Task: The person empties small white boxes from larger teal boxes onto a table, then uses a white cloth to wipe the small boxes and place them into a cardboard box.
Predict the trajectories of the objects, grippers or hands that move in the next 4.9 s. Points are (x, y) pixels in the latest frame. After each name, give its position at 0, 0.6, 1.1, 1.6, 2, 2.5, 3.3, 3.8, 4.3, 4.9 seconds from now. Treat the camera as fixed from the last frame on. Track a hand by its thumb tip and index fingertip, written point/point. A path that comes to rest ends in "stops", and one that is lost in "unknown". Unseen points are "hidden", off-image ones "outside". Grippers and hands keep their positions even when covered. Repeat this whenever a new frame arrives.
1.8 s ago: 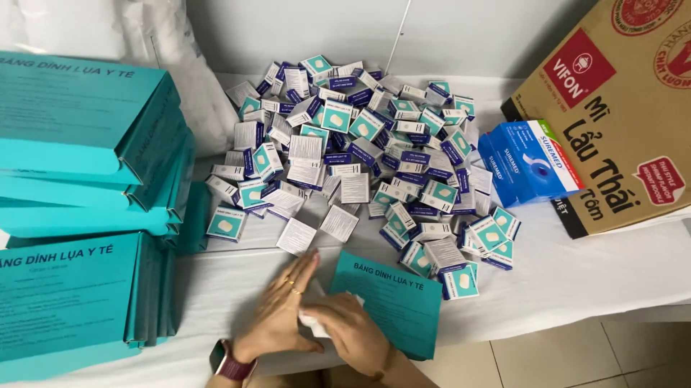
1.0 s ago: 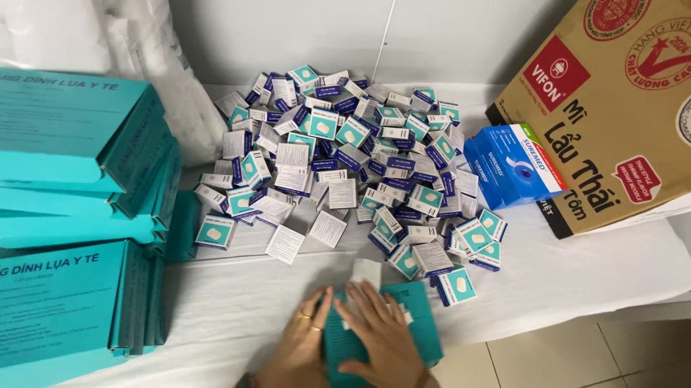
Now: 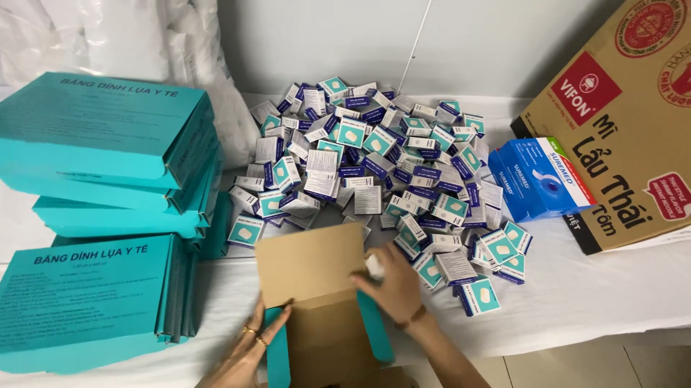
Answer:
teal cardboard box with flip lid: (322, 318) (322, 317) (324, 322) (324, 315) (322, 310) (322, 310) (322, 310) (322, 310) (322, 310) (309, 294)
white cloth: (375, 266) (363, 305) (371, 291) (461, 279) (414, 322) (380, 285) (386, 305) (395, 320) (407, 308) (388, 316)
small white and teal box: (455, 266) (455, 266) (455, 266) (464, 265) (392, 328) (367, 314) (378, 338) (376, 319) (347, 315) (347, 300)
left hand: (257, 369)/(290, 309) (302, 355)/(298, 288) (296, 322)/(308, 295) (337, 346)/(336, 325) (393, 364)/(377, 301) (362, 340)/(350, 303) (385, 367)/(370, 307) (372, 343)/(363, 306) (341, 342)/(335, 297) (336, 326)/(334, 295)
right hand: (353, 274)/(371, 260) (343, 321)/(349, 274) (354, 304)/(355, 291) (453, 289)/(465, 265) (410, 315)/(407, 299) (368, 330)/(350, 308) (394, 308)/(375, 289) (371, 340)/(380, 283) (393, 312)/(394, 298) (376, 332)/(380, 306)

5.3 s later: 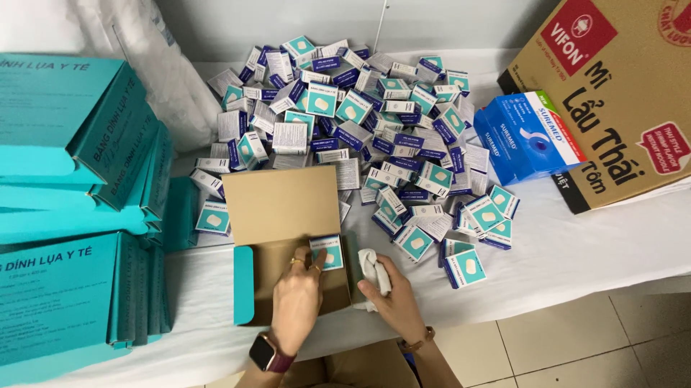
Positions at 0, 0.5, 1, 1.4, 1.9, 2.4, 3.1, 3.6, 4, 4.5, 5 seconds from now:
teal cardboard box with flip lid: (289, 253) (300, 243) (293, 240) (297, 236) stops
white cloth: (373, 275) (368, 279) (404, 254) (402, 253) (368, 285) (364, 289) (373, 283) (386, 273) (373, 279) (374, 281) (382, 279)
small white and teal box: (413, 241) (413, 241) (410, 241) (410, 240) (340, 263) (341, 277) (352, 294) (303, 273) (312, 278) (315, 284) (324, 286)
left hand: (312, 280)/(321, 251) (328, 270)/(322, 241) (273, 283)/(247, 255) (297, 295)/(285, 272) (336, 281)/(331, 250) (345, 301)/(342, 259) (347, 317)/(340, 269) (293, 299)/(288, 251) (300, 299)/(303, 259) (302, 306)/(306, 263) (290, 309)/(312, 286)
right hand: (360, 284)/(367, 261) (352, 287)/(365, 258) (397, 257)/(413, 240) (395, 261)/(415, 241) (350, 301)/(371, 263) (364, 268)/(352, 243) (362, 274)/(355, 268) (382, 256)/(376, 249) (369, 264)/(367, 258) (367, 265)/(365, 259) (410, 268)/(395, 243)

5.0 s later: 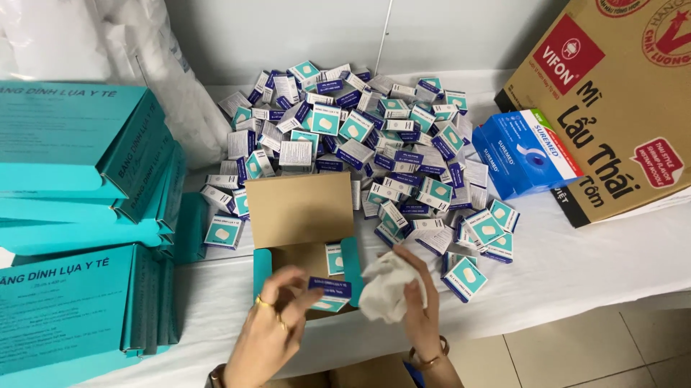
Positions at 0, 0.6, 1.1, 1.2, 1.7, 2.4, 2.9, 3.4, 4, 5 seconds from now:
white cloth: (387, 288) (363, 308) (363, 306) (365, 308) (390, 283) (346, 318) (351, 324) (389, 288) (365, 310) (404, 304)
small white and teal box: (329, 294) (335, 315) (334, 317) (335, 316) (320, 308) (312, 299) (324, 317) (309, 289) (327, 290) (332, 288)
left hand: (297, 317)/(318, 294) (330, 321)/(325, 296) (324, 316)/(319, 304) (326, 316)/(318, 304) (313, 323)/(299, 316) (332, 333)/(330, 321) (326, 341)/(328, 328) (308, 303)/(289, 284) (326, 294)/(313, 289) (246, 248)/(210, 226)
right hand: (413, 277)/(398, 253) (347, 312)/(353, 281) (343, 304)/(339, 288) (348, 301)/(341, 284) (423, 271)/(379, 249) (337, 329)/(328, 292) (344, 337)/(328, 292) (387, 276)/(378, 257) (363, 299)/(360, 272) (396, 282)/(386, 258)

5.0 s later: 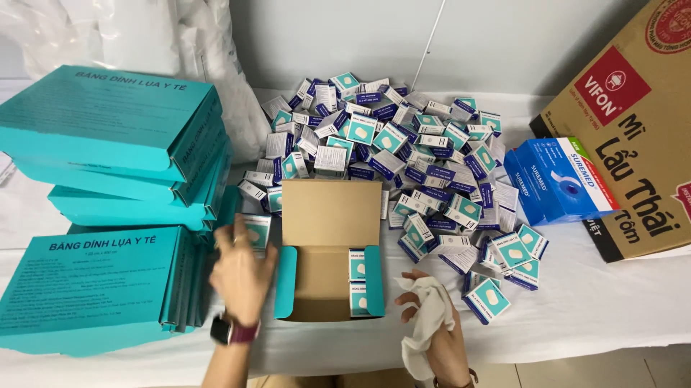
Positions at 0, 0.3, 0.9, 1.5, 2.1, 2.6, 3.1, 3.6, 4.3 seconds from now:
white cloth: (428, 321) (383, 324) (393, 340) (424, 322) (422, 340) (433, 318) (498, 314) (492, 301) (413, 326)
small white and teal box: (255, 232) (347, 298) (364, 315) (398, 326) (387, 334) (325, 291) (336, 301) stops
small white and teal box: (486, 301) (486, 301) (486, 301) (486, 301) (486, 301) (486, 301) (486, 301) (442, 309) (381, 320)
left hand: (275, 247)/(245, 223) (342, 321)/(318, 273) (359, 345)/(350, 296) (376, 348)/(395, 316) (382, 346)/(386, 324) (319, 276)/(315, 266) (329, 292)/(323, 284) (342, 299)/(334, 285) (376, 328)/(376, 298)
right hand: (422, 298)/(412, 273) (371, 320)/(377, 275) (377, 345)/(378, 311) (418, 337)/(421, 305) (421, 334)/(411, 316) (436, 315)/(437, 294) (484, 314)/(508, 294) (465, 312)/(504, 285) (399, 338)/(402, 302)

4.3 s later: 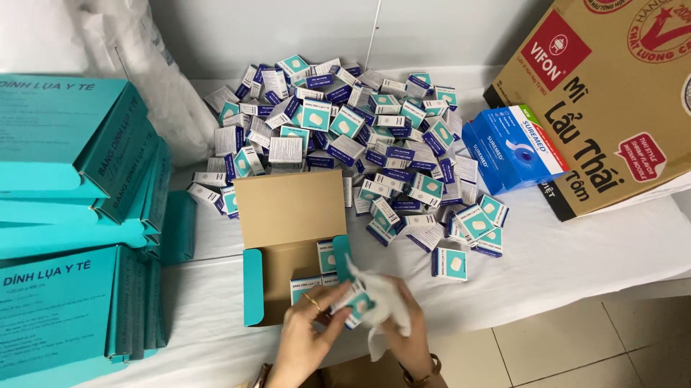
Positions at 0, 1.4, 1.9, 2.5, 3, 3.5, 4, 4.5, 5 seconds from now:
white cloth: (384, 305) (381, 285) (374, 288) (440, 261) (399, 293) (374, 295) (346, 268) (350, 271) (372, 276)
small white and teal box: (352, 303) (288, 250) (301, 258) stops
small white and teal box: (450, 264) (450, 264) (450, 264) (456, 251) (392, 301) (358, 323) (366, 309) (356, 300) (315, 298)
left hand: (348, 312)/(345, 282) (280, 251)/(268, 241) (291, 253)/(283, 242) (271, 269)/(260, 261) (366, 327)/(358, 286) (360, 351)/(351, 292) (356, 338)/(369, 299) (355, 324)/(338, 276) (322, 330)/(306, 269)
right hand: (371, 318)/(372, 283) (388, 281)/(382, 276) (375, 287)/(373, 279) (425, 277)/(463, 248) (422, 294)/(398, 283) (368, 305)/(366, 276) (352, 327)/(359, 296) (367, 315)/(366, 283) (396, 277)/(377, 266)

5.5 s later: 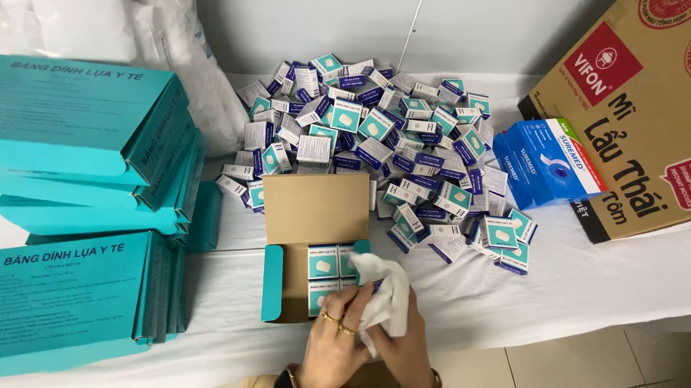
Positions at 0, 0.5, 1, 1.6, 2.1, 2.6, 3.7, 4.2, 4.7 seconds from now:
white cloth: (383, 294) (390, 302) (355, 319) (356, 317) (400, 292) (453, 251) (384, 299) (395, 279) (370, 287)
small white and teal box: (365, 296) (335, 295) (312, 288) (290, 301) stops
small white and teal box: hidden hidden hidden hidden hidden hidden (356, 293) (366, 299) (357, 311)
left hand: (370, 337)/(363, 284) (335, 322)/(330, 275) (303, 309)/(306, 264) (277, 314)/(291, 277) (294, 296)/(302, 265) (319, 303)/(319, 274) (369, 330)/(359, 284) (361, 321)/(352, 278) (361, 328)/(343, 284)
right hand: (373, 324)/(396, 282) (387, 308)/(391, 284) (354, 321)/(353, 299) (355, 316)/(358, 295) (393, 300)/(401, 276) (437, 252)/(448, 239) (368, 316)/(371, 279) (387, 292)/(385, 273) (361, 298)/(366, 265)

